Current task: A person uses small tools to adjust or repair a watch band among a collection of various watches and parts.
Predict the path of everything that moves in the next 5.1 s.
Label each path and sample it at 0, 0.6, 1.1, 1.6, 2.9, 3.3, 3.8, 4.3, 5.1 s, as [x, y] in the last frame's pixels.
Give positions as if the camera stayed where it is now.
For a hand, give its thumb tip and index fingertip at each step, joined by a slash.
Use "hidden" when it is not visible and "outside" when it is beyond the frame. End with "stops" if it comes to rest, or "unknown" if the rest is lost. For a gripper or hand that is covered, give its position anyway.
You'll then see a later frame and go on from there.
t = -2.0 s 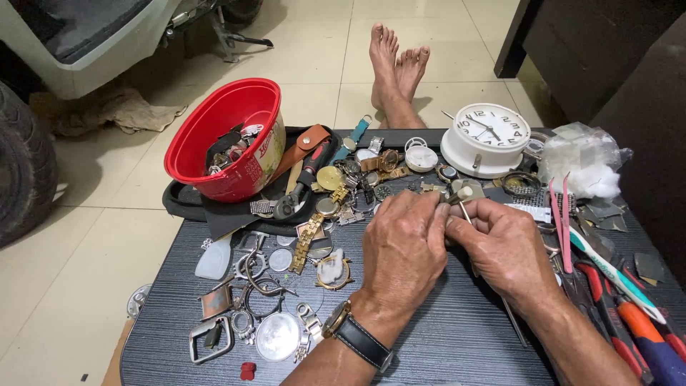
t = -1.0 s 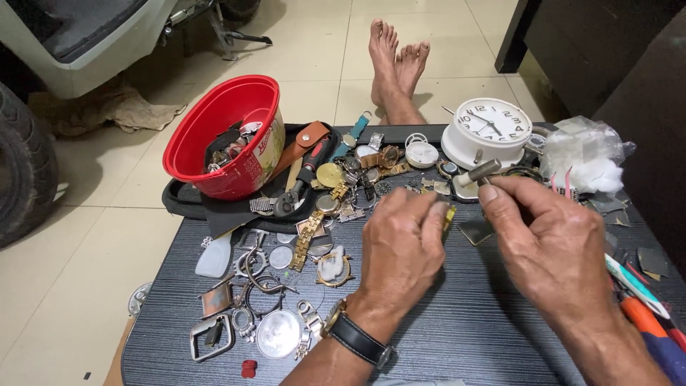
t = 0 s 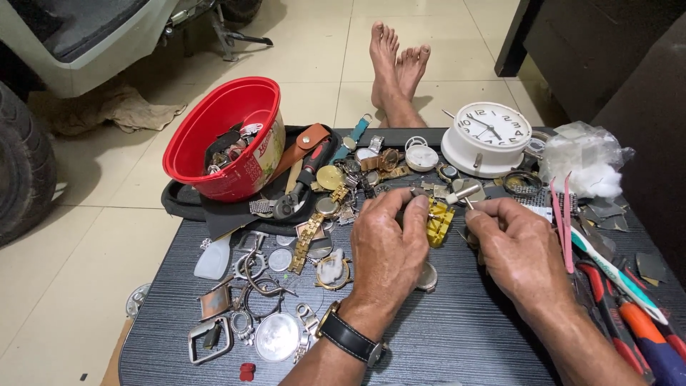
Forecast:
right hand: [475, 219]/[470, 221] [472, 222]/[473, 219] [456, 222]/[470, 221] [455, 223]/[466, 224] [449, 223]/[460, 219] [450, 224]/[458, 222] stops

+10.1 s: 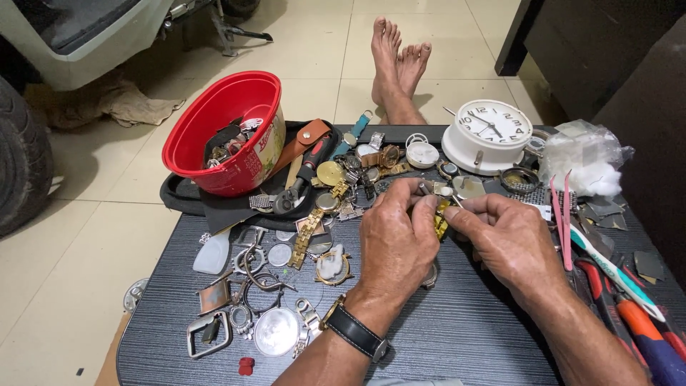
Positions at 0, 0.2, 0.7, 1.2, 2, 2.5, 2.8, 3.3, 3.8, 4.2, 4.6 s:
small watchmaker's hammer: [457, 199] [457, 200] [456, 199] [456, 199] [473, 181] [475, 176] [482, 173] [477, 177] [488, 183] [462, 198] [460, 201]
left hand: [427, 203]/[424, 187] [427, 202]/[425, 187] [428, 202]/[426, 187] [429, 201]/[428, 189] [437, 206]/[442, 185] [445, 209]/[448, 202] [445, 209]/[448, 197] [444, 209]/[449, 199] [435, 203]/[441, 198] [423, 202]/[418, 190] [420, 198]/[418, 187]
right hand: [451, 219]/[457, 223] [451, 218]/[455, 222] [452, 218]/[456, 223] [451, 218]/[456, 222] [481, 206]/[484, 194] [493, 201]/[492, 184] [499, 198]/[500, 181] [491, 200]/[491, 185] [492, 207]/[491, 204] [457, 221]/[458, 212] [453, 223]/[452, 216]

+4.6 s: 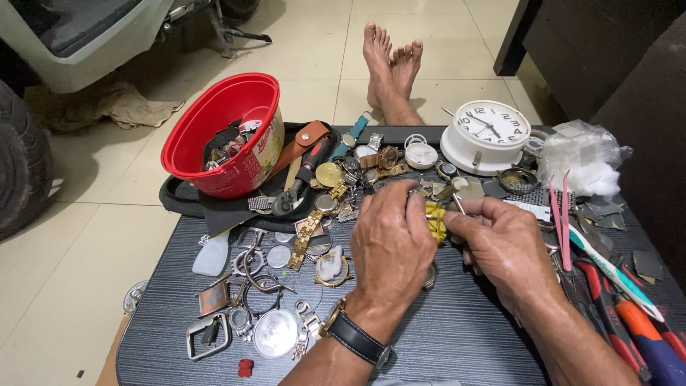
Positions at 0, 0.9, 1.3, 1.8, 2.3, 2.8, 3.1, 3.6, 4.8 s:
small watchmaker's hammer: [458, 202] [455, 200] [477, 193] [467, 194] [471, 195] [471, 197] [471, 197] [471, 198] [476, 203]
left hand: [417, 199]/[415, 188] [416, 211]/[422, 214] [433, 206]/[430, 207] [434, 207]/[436, 204] [438, 210]/[436, 209] [437, 212]/[436, 213] [429, 212]/[432, 211] [431, 213]/[435, 202] [422, 239]/[418, 193]
right hand: [451, 224]/[450, 217] [449, 220]/[450, 213] [462, 204]/[461, 217] [458, 203]/[455, 221] [458, 201]/[451, 211] [459, 209]/[452, 218] [456, 210]/[449, 213] [453, 218]/[445, 205] [458, 224]/[450, 217]

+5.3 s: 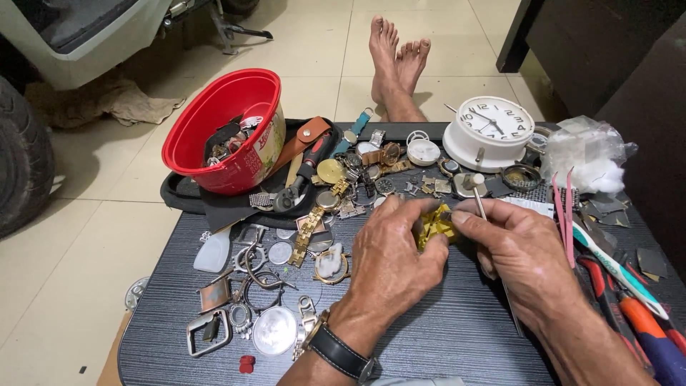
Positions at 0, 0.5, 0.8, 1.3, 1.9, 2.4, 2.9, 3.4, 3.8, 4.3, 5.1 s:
left hand: [435, 238]/[431, 207] [439, 236]/[433, 209] [440, 234]/[434, 210] [436, 218]/[438, 215] stops

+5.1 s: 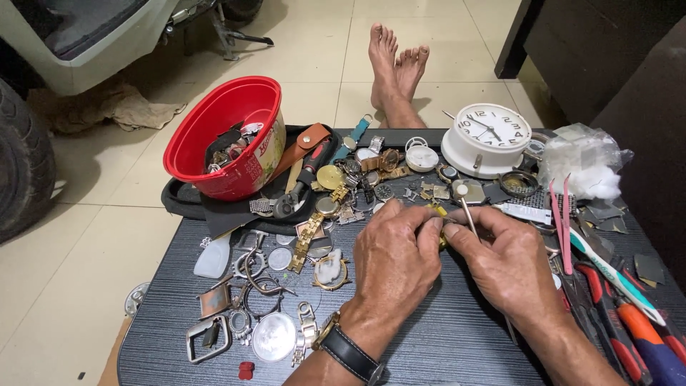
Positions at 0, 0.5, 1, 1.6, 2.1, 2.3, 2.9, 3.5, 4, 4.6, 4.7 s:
right hand: [451, 235]/[450, 224] [454, 232]/[449, 222] [455, 235]/[452, 222] [454, 227]/[450, 223] [457, 228]/[453, 221] [459, 229]/[458, 224] [454, 230]/[447, 224] [463, 230]/[459, 226] [465, 229]/[462, 228] [461, 229]/[462, 228] [457, 230]/[460, 234]

